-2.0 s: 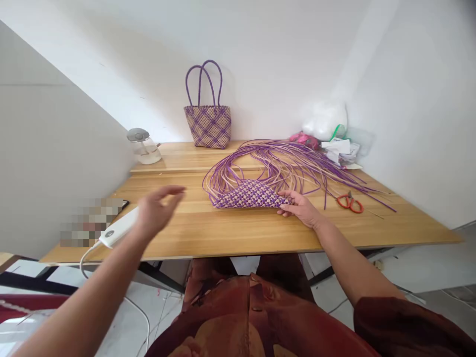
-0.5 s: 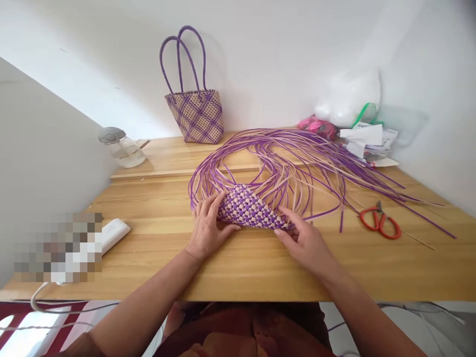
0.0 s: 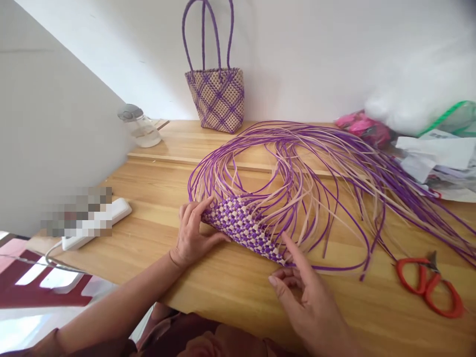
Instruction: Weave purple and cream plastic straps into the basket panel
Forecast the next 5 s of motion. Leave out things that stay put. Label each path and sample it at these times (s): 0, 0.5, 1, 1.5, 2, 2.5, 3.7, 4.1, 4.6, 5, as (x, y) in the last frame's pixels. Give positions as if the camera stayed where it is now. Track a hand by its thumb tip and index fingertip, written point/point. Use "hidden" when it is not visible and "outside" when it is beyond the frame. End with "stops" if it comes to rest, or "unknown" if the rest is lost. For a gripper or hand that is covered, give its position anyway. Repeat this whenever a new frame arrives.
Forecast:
purple and cream woven basket panel with loose straps: (239, 226) (242, 227) (239, 224) (236, 227) (230, 233) (230, 235) (231, 235) (232, 234) (230, 229) (229, 227)
left hand: (230, 235)/(212, 198) (232, 236)/(217, 204) (228, 237)/(217, 205) (218, 230)/(212, 213) (203, 219)/(208, 211) (214, 226)/(213, 209) (216, 224)/(215, 208) (215, 221)/(214, 207) (211, 215)/(211, 202) (211, 208)/(211, 197)
right hand: (274, 278)/(284, 237) (279, 276)/(281, 238) (276, 260)/(281, 234) (272, 261)/(279, 235) (272, 266)/(277, 237) (274, 271)/(280, 255) (274, 277)/(272, 255) (282, 281)/(277, 245) (301, 280)/(296, 268) (299, 272)/(295, 246)

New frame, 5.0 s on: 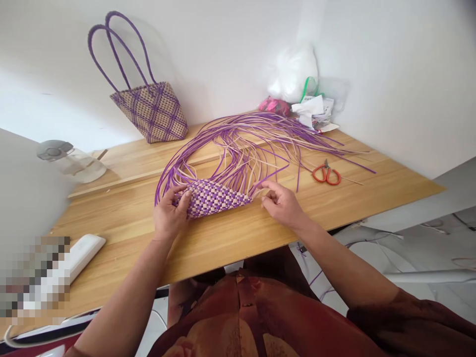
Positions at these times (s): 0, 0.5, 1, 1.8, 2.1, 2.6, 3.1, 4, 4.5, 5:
purple and cream woven basket panel with loose straps: (209, 198) (214, 198) (216, 199) (208, 208) (208, 207) (207, 207) (203, 208) (198, 209) (205, 204) (203, 199)
left hand: (189, 192)/(185, 187) (196, 186)/(194, 190) (200, 185)/(198, 189) (189, 203)/(185, 197) (188, 204)/(184, 198) (187, 206)/(183, 198) (185, 206)/(182, 198) (146, 207)/(155, 202) (163, 223)/(164, 217) (158, 216)/(156, 210)
right hand: (265, 200)/(257, 187) (262, 197)/(257, 189) (257, 199)/(260, 197) (253, 199)/(258, 205) (265, 183)/(267, 192) (276, 176)/(280, 184) (277, 173)/(272, 180) (249, 213)/(252, 209) (248, 206)/(255, 205) (248, 203)/(256, 203)

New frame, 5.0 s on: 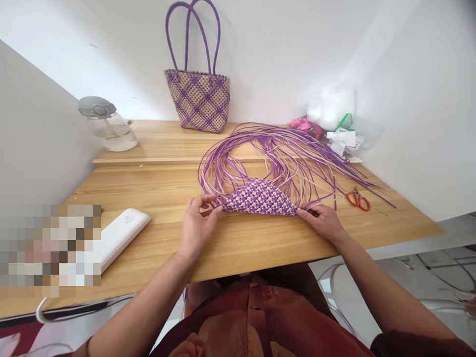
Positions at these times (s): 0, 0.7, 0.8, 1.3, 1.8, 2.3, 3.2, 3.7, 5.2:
purple and cream woven basket panel with loose straps: (258, 198) (260, 193) (260, 193) (260, 174) (252, 173) (261, 170) stops
left hand: (220, 206)/(214, 200) (219, 200)/(208, 194) (223, 199)/(214, 194) (232, 165)/(222, 166) (219, 161)/(221, 165) (233, 171)/(227, 162) (224, 169)/(226, 167) (225, 169)/(225, 167) (229, 166)/(229, 170)
right hand: (297, 211)/(299, 212) (302, 204)/(302, 200) (298, 201)/(299, 202) (293, 169)/(294, 179) (284, 172)/(284, 178) (290, 168)/(290, 173) (287, 173)/(290, 172) (286, 173)/(287, 172) (285, 174)/(285, 175)

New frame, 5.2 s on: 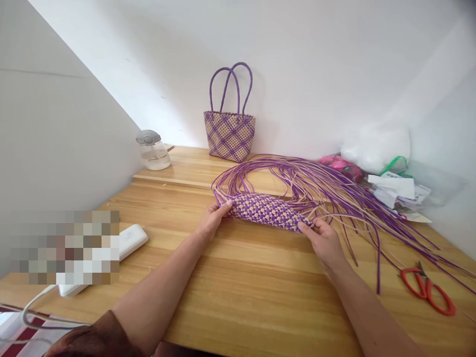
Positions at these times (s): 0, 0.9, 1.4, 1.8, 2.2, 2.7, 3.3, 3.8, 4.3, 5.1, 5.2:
left hand: (233, 201)/(235, 204) (233, 207)/(225, 208) (236, 203)/(236, 208) (236, 207)/(237, 207) (229, 199)/(238, 206) (239, 214)/(241, 210) (238, 212)/(241, 209) stops
right hand: (298, 222)/(300, 221) (297, 224)/(301, 227) (300, 221)/(303, 223) (299, 222)/(301, 223) (300, 225)/(302, 226) (297, 226)/(297, 226) (296, 225)/(298, 228) (295, 225)/(296, 228) (295, 224)/(296, 229) (298, 222)/(302, 231) (298, 222)/(301, 231)

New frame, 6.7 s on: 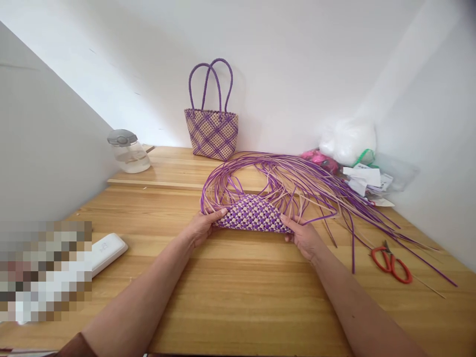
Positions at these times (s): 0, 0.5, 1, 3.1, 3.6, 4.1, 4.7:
purple and cream woven basket panel with loose straps: (251, 214) (251, 214) (252, 215) (258, 230) stops
right hand: (281, 217)/(282, 221) (280, 217)/(281, 221) (280, 217)/(283, 222) (342, 271)/(331, 257) (343, 277)/(330, 264) (341, 281)/(337, 264) (339, 285)/(333, 286)

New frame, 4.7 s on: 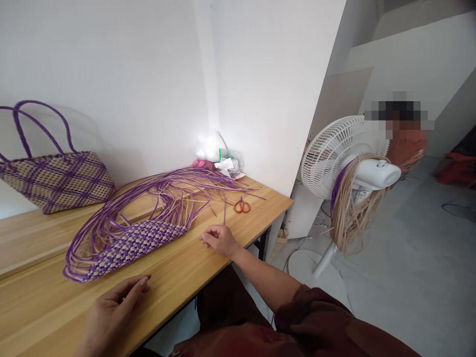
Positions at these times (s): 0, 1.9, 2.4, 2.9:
bundle of cream and purple plastic straps: (347, 188) hidden hidden (306, 234)

